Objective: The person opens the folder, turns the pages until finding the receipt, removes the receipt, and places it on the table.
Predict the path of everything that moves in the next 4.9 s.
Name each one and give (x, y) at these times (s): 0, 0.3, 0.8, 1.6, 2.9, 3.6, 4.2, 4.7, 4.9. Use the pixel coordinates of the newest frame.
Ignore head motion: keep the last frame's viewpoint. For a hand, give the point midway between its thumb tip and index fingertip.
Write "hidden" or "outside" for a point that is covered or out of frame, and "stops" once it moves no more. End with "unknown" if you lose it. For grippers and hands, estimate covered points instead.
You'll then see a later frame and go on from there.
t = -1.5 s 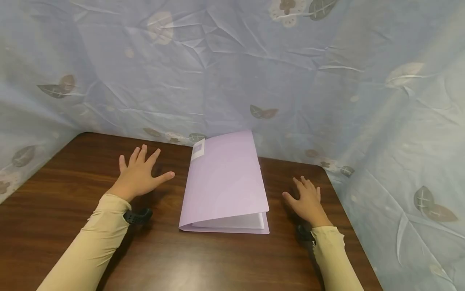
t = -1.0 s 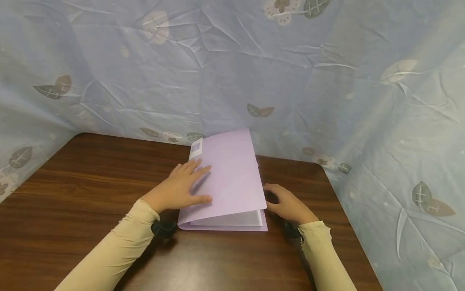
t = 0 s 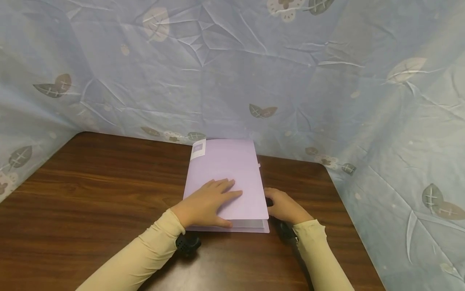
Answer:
lilac folder: (225, 185) (225, 185) (225, 183) (225, 180) (214, 176) (188, 184) stops
white printed pages: (248, 224) (248, 224) (248, 224) (248, 224) (248, 224) (248, 224) (248, 224) (248, 224) (228, 184)
left hand: (236, 208) (236, 206) (235, 201) (249, 193) (235, 180) (167, 173) (161, 190) (174, 188) (174, 187)

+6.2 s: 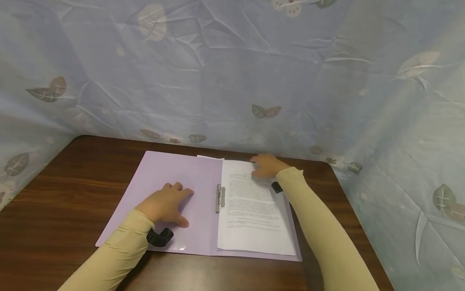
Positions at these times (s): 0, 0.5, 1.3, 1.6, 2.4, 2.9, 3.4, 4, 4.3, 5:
white printed pages: (253, 205) (253, 205) (253, 202) (253, 203) (254, 204) (254, 202) (255, 199) (257, 196) (255, 193) (237, 190)
yellow receipt: hidden hidden (278, 185) (281, 181) hidden hidden hidden hidden hidden (249, 180)
right hand: (251, 166) (267, 171) (273, 172) (275, 167) (276, 176) (281, 193) (285, 193) (285, 185) (277, 175) (240, 166)

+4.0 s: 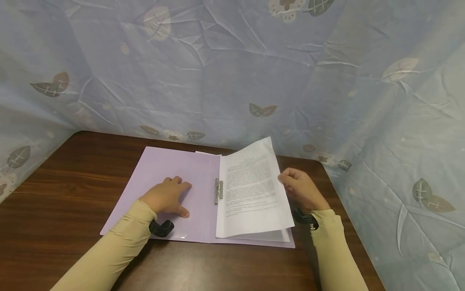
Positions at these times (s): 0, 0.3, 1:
white printed pages: (253, 190) (251, 187) (235, 183)
right hand: (279, 180) (272, 170) (238, 161)

